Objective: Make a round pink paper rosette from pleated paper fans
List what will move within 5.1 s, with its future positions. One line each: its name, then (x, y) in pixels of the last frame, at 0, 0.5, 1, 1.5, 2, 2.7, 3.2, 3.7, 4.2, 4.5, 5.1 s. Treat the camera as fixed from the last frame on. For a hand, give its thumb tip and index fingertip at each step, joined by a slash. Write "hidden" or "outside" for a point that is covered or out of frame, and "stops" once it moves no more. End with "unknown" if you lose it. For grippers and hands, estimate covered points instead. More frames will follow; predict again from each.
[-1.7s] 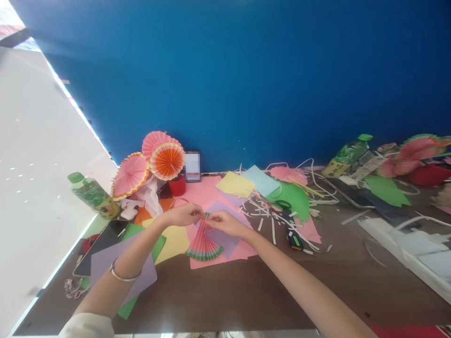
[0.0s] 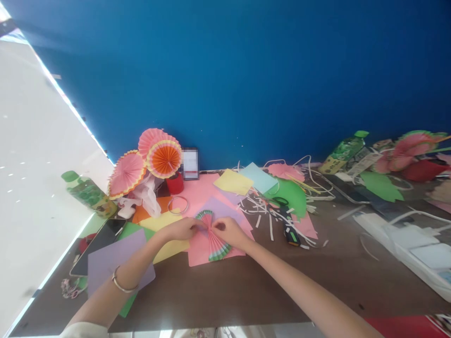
pink pleated paper fan with green edge: (212, 234) (216, 215) (217, 213) (219, 212) (219, 215) (221, 223) (216, 209) (216, 222) stops
thin piece of wire: (208, 226) (210, 212) (211, 209) (217, 209) (216, 210) hidden hidden hidden hidden hidden hidden
left hand: (192, 230)/(208, 229) (199, 219)/(212, 212) (200, 207)/(214, 208) (208, 211)/(214, 205) (212, 211)/(214, 214) (209, 217)/(209, 222) (215, 210)/(209, 219) (210, 210)/(203, 221) (209, 235)/(212, 230) (210, 228)/(210, 232) (207, 209)/(205, 212)
right hand: (213, 229)/(210, 231) (215, 214)/(215, 217) (217, 213)/(217, 214) (220, 210)/(218, 211) (218, 212)/(218, 214) (218, 217)/(217, 219) (223, 215)/(222, 214) (219, 221)/(221, 226) (219, 220)/(220, 223) (221, 221)/(220, 223) (217, 216)/(219, 221)

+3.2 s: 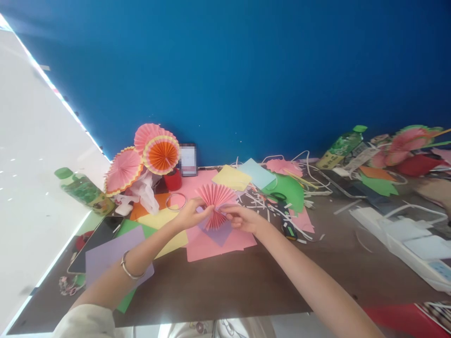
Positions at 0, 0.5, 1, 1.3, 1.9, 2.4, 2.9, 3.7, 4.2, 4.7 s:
pink pleated paper fan with green edge: (215, 205) (214, 217) (215, 218) (214, 217) (214, 218) (214, 219) (217, 218) stops
left hand: (213, 206)/(207, 215) (208, 206)/(202, 217) (208, 231)/(211, 226) (209, 224)/(209, 228) (206, 205)/(204, 208) (212, 207)/(210, 206) (213, 210)/(214, 206) (212, 209)/(213, 203) stops
right hand: (221, 211)/(220, 210) (218, 217)/(219, 221) (218, 216)/(218, 219) (220, 217)/(219, 219) (216, 212)/(218, 217) (217, 210)/(216, 213) (217, 210)/(210, 212) (219, 208)/(212, 209) (217, 206)/(217, 206) (213, 212)/(211, 214)

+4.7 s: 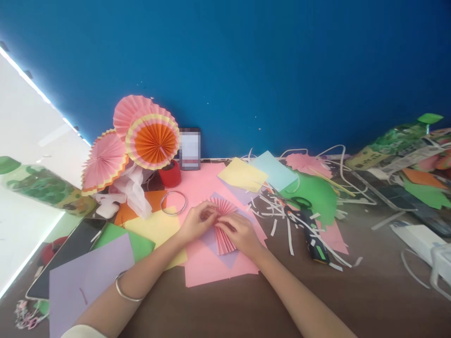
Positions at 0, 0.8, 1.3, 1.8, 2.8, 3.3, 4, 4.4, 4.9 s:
pink pleated paper fan with green edge: (223, 226) (222, 225) (222, 224) (221, 224) (222, 223) (216, 223) stops
left hand: (217, 215)/(217, 209) (214, 218)/(219, 216) (214, 215)/(216, 213) (214, 214)/(212, 208) (210, 216)/(215, 215) (208, 216)/(217, 215) (206, 212)/(211, 212) (206, 212)/(210, 212) (207, 211)/(208, 210)
right hand: (219, 222)/(217, 224) (228, 217)/(222, 217) (225, 217)/(221, 217) (222, 220)/(216, 222) (227, 207)/(223, 210) (216, 209)/(212, 213) (219, 208)/(214, 210) (219, 210)/(217, 211) (213, 210)/(211, 210)

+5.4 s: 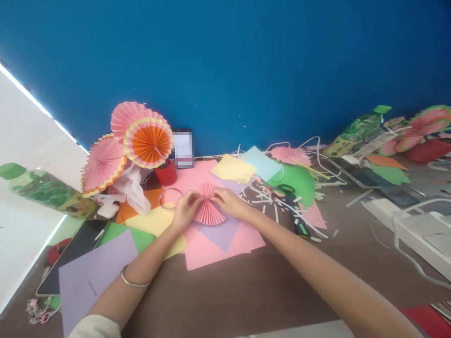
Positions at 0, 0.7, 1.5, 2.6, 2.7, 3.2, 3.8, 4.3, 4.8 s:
pink pleated paper fan with green edge: (209, 206) (208, 207) (208, 207) (211, 214) (211, 215) (208, 211) stops
left hand: (201, 198)/(200, 198) (201, 195)/(192, 195) (198, 193)/(189, 196) (206, 204)/(197, 199) (207, 205)/(199, 201) (204, 198)/(196, 195) (201, 197)/(196, 192) (199, 196)/(198, 182) (199, 197)/(196, 180)
right hand: (212, 197)/(212, 203) (213, 197)/(211, 200) (218, 200)/(215, 206) (211, 199)/(209, 205) (209, 200)/(208, 205) (208, 202)/(205, 203) (203, 200)/(202, 203) (201, 200)/(199, 203) (200, 199)/(198, 200)

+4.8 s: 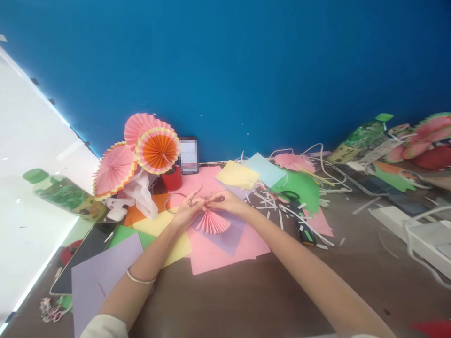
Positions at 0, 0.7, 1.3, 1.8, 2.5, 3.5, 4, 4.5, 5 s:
left hand: (204, 202)/(201, 185) (205, 202)/(201, 185) (204, 203)/(201, 186) (204, 201)/(200, 185) (207, 205)/(203, 189) (206, 204)/(204, 195) stops
right hand: (206, 204)/(204, 206) (206, 204)/(204, 207) (205, 205)/(204, 208) (210, 201)/(209, 197) (212, 203)/(211, 207) (211, 209)/(209, 211) (208, 206)/(207, 209) stops

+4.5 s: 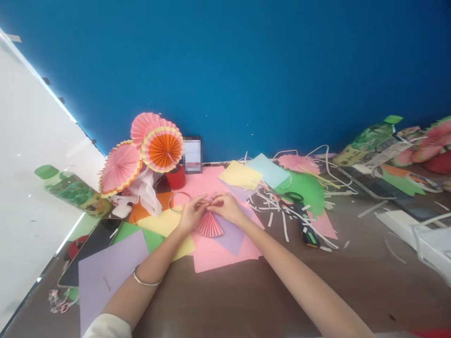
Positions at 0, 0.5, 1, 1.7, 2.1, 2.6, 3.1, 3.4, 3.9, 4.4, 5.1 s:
left hand: (208, 203)/(209, 196) (207, 204)/(207, 195) (204, 202)/(206, 195) (204, 203)/(204, 192) (204, 201)/(202, 191) (204, 203)/(201, 191) (207, 206)/(209, 206) (206, 205)/(208, 207) (210, 207)/(211, 208) (207, 203)/(207, 205) (207, 207)/(204, 204)
right hand: (208, 207)/(209, 207) (207, 206)/(208, 207) (207, 205)/(206, 205) (209, 203)/(208, 206) (209, 201)/(207, 204) (216, 199)/(209, 199) (212, 209)/(211, 210) (213, 209)/(212, 210) (216, 209)/(216, 210) stops

